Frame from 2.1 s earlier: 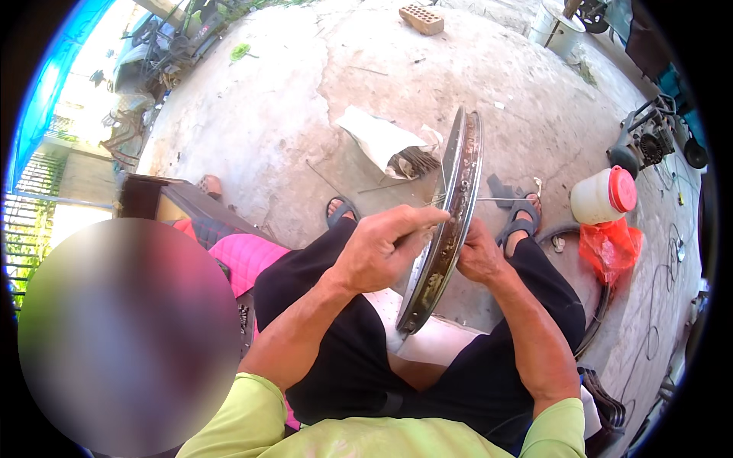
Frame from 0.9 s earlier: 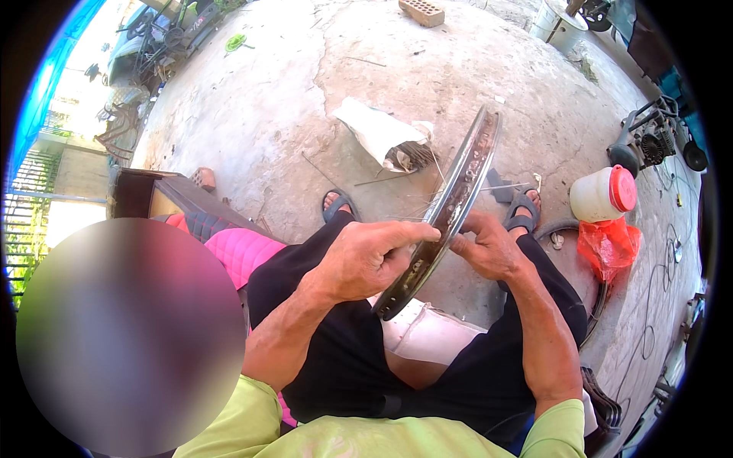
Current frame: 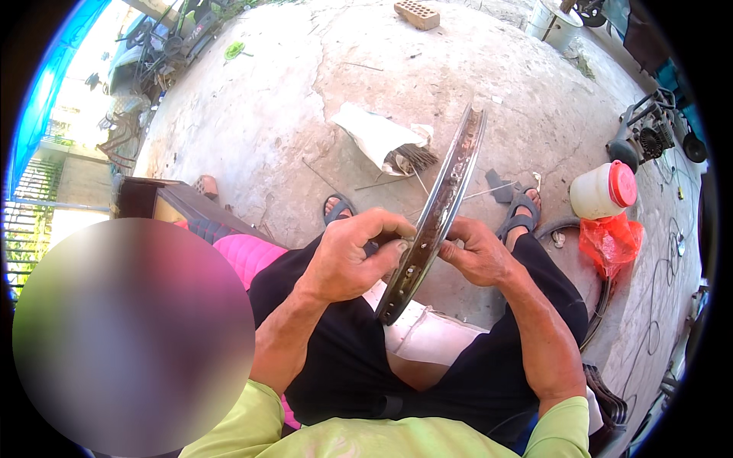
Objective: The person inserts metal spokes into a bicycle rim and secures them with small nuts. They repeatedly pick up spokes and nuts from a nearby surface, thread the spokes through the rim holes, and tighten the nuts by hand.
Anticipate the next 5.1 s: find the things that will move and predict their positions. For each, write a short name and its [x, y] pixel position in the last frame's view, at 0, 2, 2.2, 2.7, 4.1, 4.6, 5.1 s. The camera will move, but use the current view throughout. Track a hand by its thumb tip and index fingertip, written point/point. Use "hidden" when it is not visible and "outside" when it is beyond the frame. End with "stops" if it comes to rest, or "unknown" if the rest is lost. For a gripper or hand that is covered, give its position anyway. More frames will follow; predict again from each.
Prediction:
metal bicycle rim with hub and spokes: [436, 214] [440, 216] [439, 216] [440, 216] [425, 212] [412, 209] [410, 210]
small metal spoke nut: [409, 242] [422, 257] [422, 254] [424, 249] hidden hidden hidden
left hand: [399, 243]/[406, 232] [414, 263]/[425, 247] [408, 259]/[424, 242] [415, 258]/[428, 230] [415, 200]/[423, 206] [396, 190]/[410, 206] [396, 198]/[410, 213]
right hand: [433, 244]/[420, 235] [430, 249]/[419, 239] [431, 249]/[418, 237] [432, 248]/[419, 238] [470, 213]/[465, 204] [445, 227]/[444, 224] [432, 232]/[430, 231]

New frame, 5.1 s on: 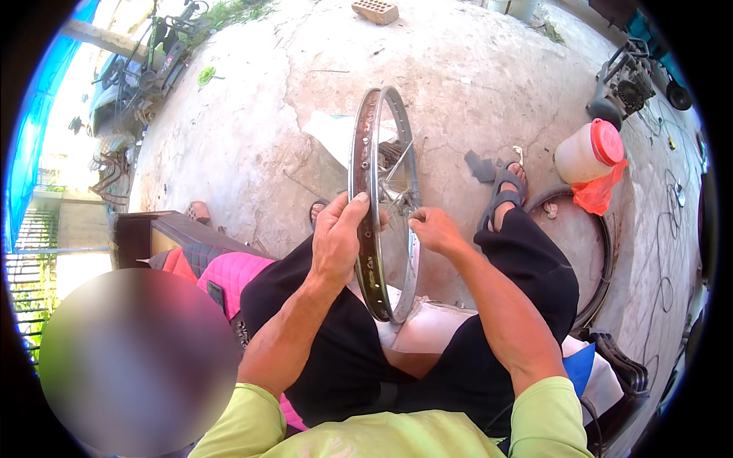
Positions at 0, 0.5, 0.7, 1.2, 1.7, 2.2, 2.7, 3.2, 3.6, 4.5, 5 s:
metal bicycle rim with hub and spokes: [384, 204] [386, 205] [387, 206] [389, 206] [391, 208] [419, 201] [409, 200] [413, 202] [417, 203] [407, 198] [415, 193]
left hand: [358, 194]/[376, 207] [365, 202]/[381, 216] [365, 204]/[381, 216] [369, 202]/[382, 217] [376, 213]/[391, 222] [408, 221]/[410, 226] [417, 231]/[411, 236] [416, 236]/[409, 237] [418, 236]/[411, 237] [412, 224]/[409, 233] [409, 224]/[404, 236]
right hand: [414, 222]/[413, 222] [404, 225]/[409, 224] [404, 226]/[411, 225] [409, 233]/[412, 229] [425, 191]/[426, 199] [437, 178]/[435, 185] [423, 176]/[424, 197] [426, 179]/[437, 198] [435, 172]/[439, 181] [458, 108]/[449, 108] [453, 117]/[451, 108]

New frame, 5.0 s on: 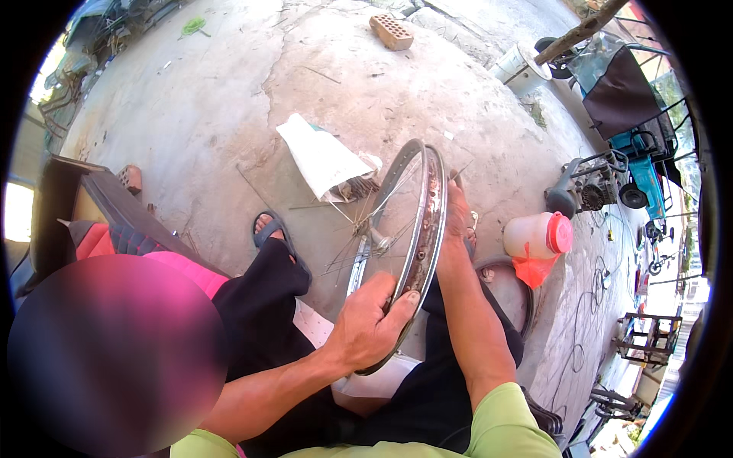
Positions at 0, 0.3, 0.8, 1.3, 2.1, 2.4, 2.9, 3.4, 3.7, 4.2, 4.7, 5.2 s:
metal bicycle rim with hub and spokes: [401, 252] [402, 249] [395, 253] [395, 259] [412, 259] [429, 258] [425, 256] [423, 257] [415, 267] [399, 264] stops
left hand: [412, 296]/[397, 302] [410, 291]/[397, 298] [409, 268]/[397, 284] [418, 270]/[411, 277] [404, 302]/[392, 316] [407, 306]/[391, 316] [401, 306]/[389, 318] [402, 307]/[392, 324] [411, 279]/[396, 277] [414, 258]/[421, 257] [417, 260]/[421, 263] [417, 262]/[422, 264]
right hand: [448, 181]/[448, 171] [438, 177]/[444, 175] [439, 197]/[425, 188] [433, 215]/[415, 215] [410, 233]/[399, 243] [414, 230]/[415, 239] [426, 234]/[421, 236] [424, 234]/[417, 242] [405, 248]/[399, 250] [420, 239]/[411, 249] [424, 224]/[407, 236] [426, 213]/[405, 225]

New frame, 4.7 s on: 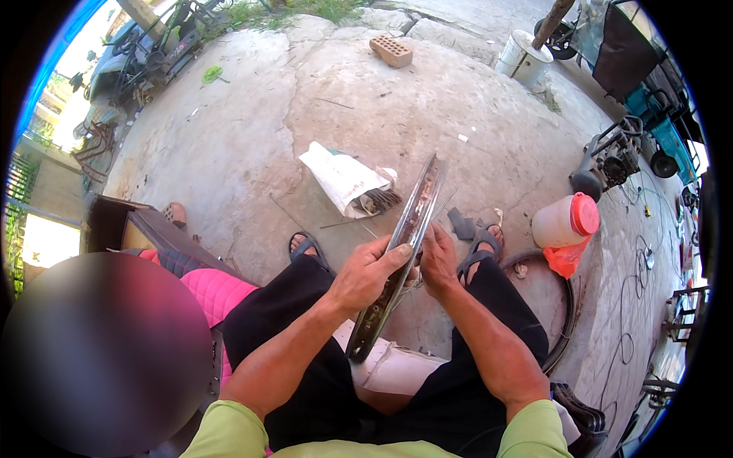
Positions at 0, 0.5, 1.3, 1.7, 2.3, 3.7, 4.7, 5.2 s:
metal bicycle rim with hub and spokes: [401, 254] [400, 253] [398, 254] [408, 256] [414, 262] [398, 261] [403, 255] [403, 256]
left hand: [407, 246]/[418, 251] [406, 247]/[418, 251] [403, 247]/[415, 250] [412, 249]/[418, 260] [211, 329]/[214, 327] [194, 341]/[192, 340] [411, 195]/[415, 187] [411, 194]/[418, 188]
right hand: [424, 218]/[411, 232] [424, 208]/[409, 222] [420, 214]/[408, 230] [429, 206]/[414, 210] [462, 211]/[448, 205] [424, 205]/[412, 222] [424, 212]/[408, 226] [421, 212]/[407, 226]

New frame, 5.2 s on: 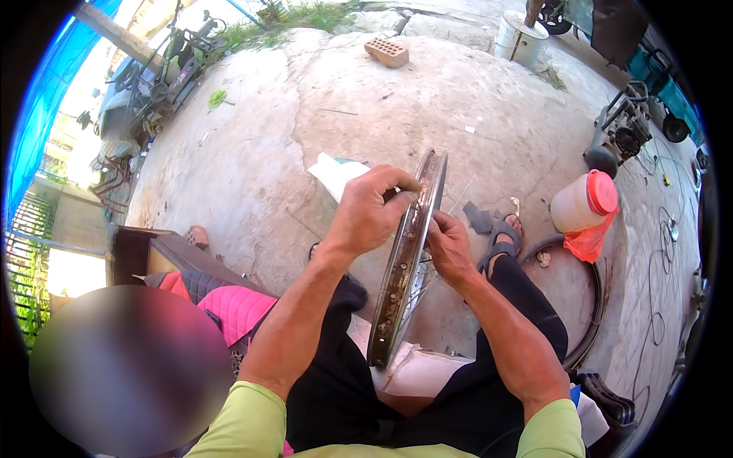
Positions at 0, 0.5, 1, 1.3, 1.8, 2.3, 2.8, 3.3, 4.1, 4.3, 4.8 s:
left hand: [408, 197]/[414, 189] [416, 201]/[419, 194] [410, 199]/[419, 183] [419, 201]/[421, 189] [418, 200]/[419, 192] [417, 200]/[421, 188] [415, 202]/[422, 185] [248, 278]/[247, 260] [245, 373]/[242, 373] [236, 377]/[236, 373] [228, 293]/[231, 287]
right hand: [423, 212]/[411, 229] [423, 212]/[413, 230] [424, 212]/[413, 231] [424, 213]/[413, 230] [424, 212]/[413, 230] [423, 212]/[412, 230] [423, 213]/[412, 231] [431, 208]/[423, 218] [455, 199]/[444, 194] [442, 202]/[431, 202] [427, 210]/[416, 225]

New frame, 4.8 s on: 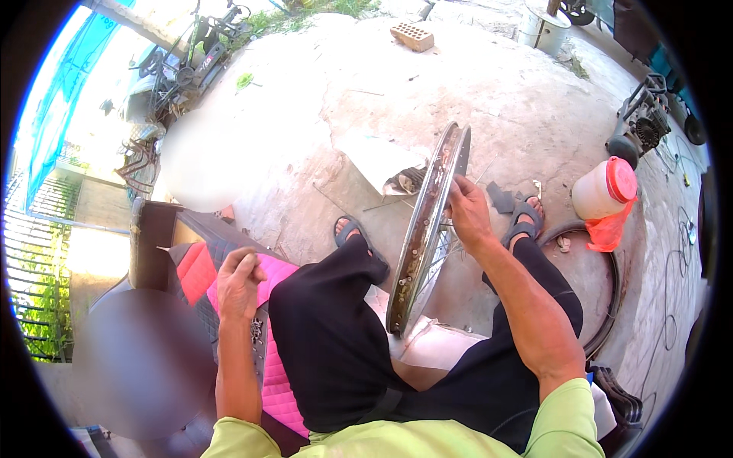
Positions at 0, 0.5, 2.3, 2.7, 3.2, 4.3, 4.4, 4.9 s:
small metal spoke nut: hidden [429, 212] [427, 217] [431, 220] [430, 227] stops
left hand: [250, 255]/[253, 250] [414, 217]/[428, 202] [417, 218]/[425, 205] [421, 223]/[431, 211] [423, 231]/[438, 219] [429, 234]/[435, 217] [425, 231]/[434, 213] [425, 235]/[437, 210]
right hand: [446, 175]/[436, 191] [447, 185]/[435, 187] [426, 212]/[420, 217] stops

